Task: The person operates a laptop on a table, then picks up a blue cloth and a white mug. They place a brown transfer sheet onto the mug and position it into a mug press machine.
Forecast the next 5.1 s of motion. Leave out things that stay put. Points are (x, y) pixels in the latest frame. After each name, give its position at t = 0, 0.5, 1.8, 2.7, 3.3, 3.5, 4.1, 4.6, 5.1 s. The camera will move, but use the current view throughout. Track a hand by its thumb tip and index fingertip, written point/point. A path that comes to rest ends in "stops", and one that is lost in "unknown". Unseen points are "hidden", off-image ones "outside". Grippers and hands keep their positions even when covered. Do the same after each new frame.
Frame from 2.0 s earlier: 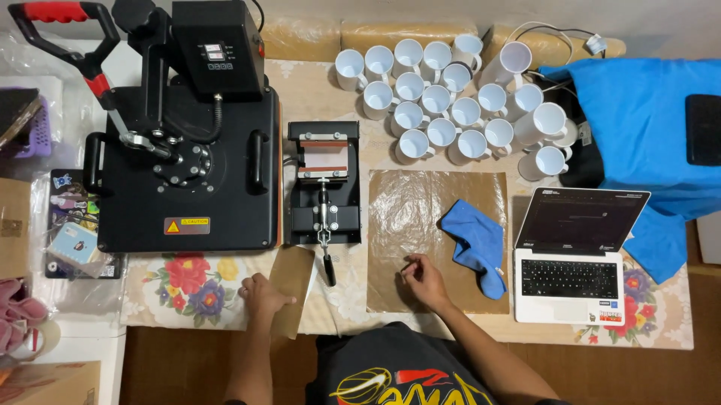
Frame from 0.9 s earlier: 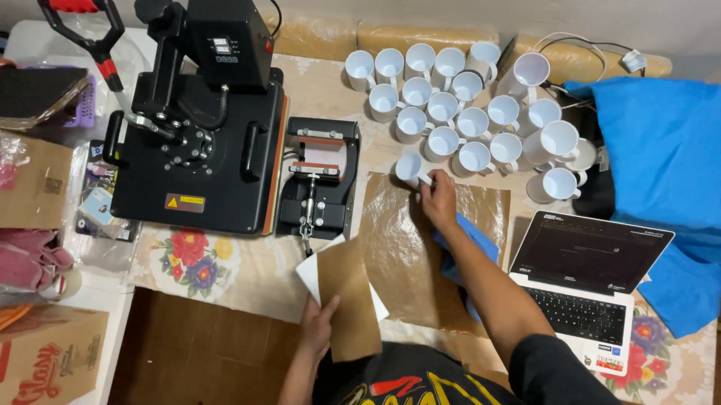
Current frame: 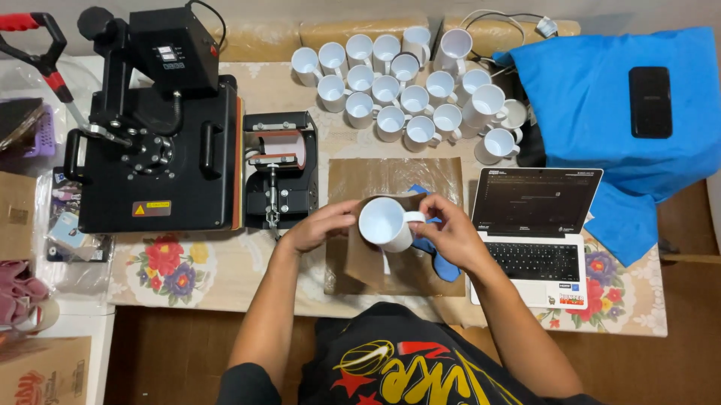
white mug: (385, 224) (366, 216) (364, 226) (368, 232) (359, 232) (358, 233) (360, 234) (371, 237) (372, 223)
brown transfer sheet with white paper: (370, 245) (363, 213) (360, 224) (365, 232) (359, 238) (360, 240) (363, 241) (373, 244) (373, 232)
left hand: (347, 217)/(370, 207) (371, 237)/(362, 199) (380, 242)/(369, 208) (384, 250)/(376, 211) (380, 258)/(372, 216) (384, 259)/(376, 213) (383, 259)/(374, 211) (389, 263)/(381, 219) (386, 251)/(372, 210)
right hand: (412, 224)/(420, 214) (391, 221)/(400, 212) (384, 238)/(402, 225) (392, 231)/(411, 230) (384, 242)/(403, 229) (381, 242)/(402, 231) (382, 244)/(400, 235) (387, 256)/(406, 236) (389, 238)/(405, 226)

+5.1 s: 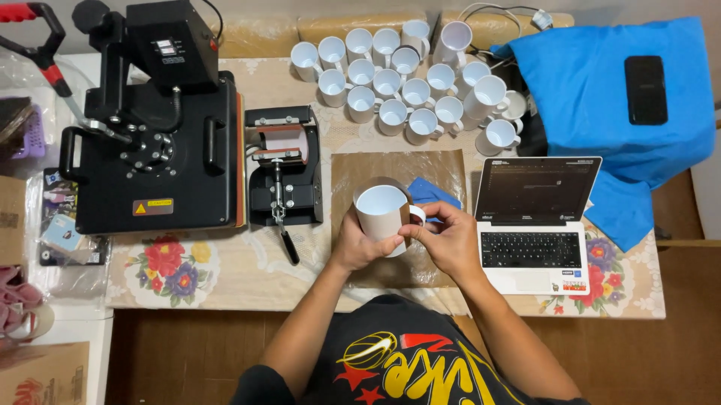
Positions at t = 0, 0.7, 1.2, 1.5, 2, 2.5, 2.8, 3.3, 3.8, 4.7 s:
white mug: (383, 214) (343, 152) (327, 145) (341, 153) (348, 167) (346, 179) (345, 177) (335, 156) (322, 140) (309, 142)
brown transfer sheet with white paper: (384, 223) (337, 150) (324, 146) (337, 153) (345, 167) (343, 180) (341, 177) (332, 156) (319, 141) (306, 143)
left hand: (399, 241)/(382, 201) (296, 244)/(277, 240) (301, 258)/(294, 256) (220, 117)/(189, 94) (221, 93)/(190, 63) (252, 163)/(237, 148) (295, 238)/(274, 232) (309, 246)/(304, 253) stops
right hand: (401, 228)/(415, 215) (351, 164)/(360, 152) (341, 148)/(337, 141) (358, 159)/(357, 151) (360, 177)/(362, 167) (355, 189)/(359, 180) (358, 187)/(359, 178) (352, 156)/(349, 155) (334, 152)/(336, 141) (322, 154)/(327, 142)

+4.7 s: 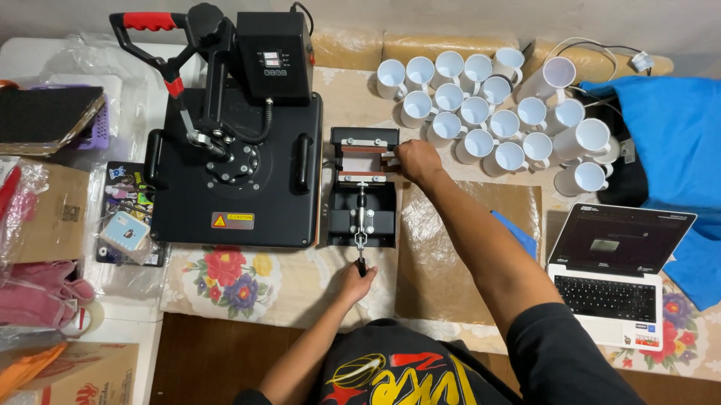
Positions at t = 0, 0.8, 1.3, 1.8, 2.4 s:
white mug: (389, 161) (381, 163) (370, 162) (356, 163) (363, 158)
brown transfer sheet with white paper: (386, 162) (378, 164) (366, 162) (350, 163) (361, 160)
black mug press lever: (362, 267) (361, 267) (361, 268) (361, 269) (358, 224)
left hand: (377, 270)/(370, 275) (377, 270)/(371, 275) (377, 271)/(370, 275) (374, 278)/(368, 275) (363, 243)/(358, 224)
right hand: (399, 174)/(406, 162) (398, 168)/(397, 164) (389, 165)/(387, 164) (365, 160)/(367, 162) (409, 165)/(408, 160)

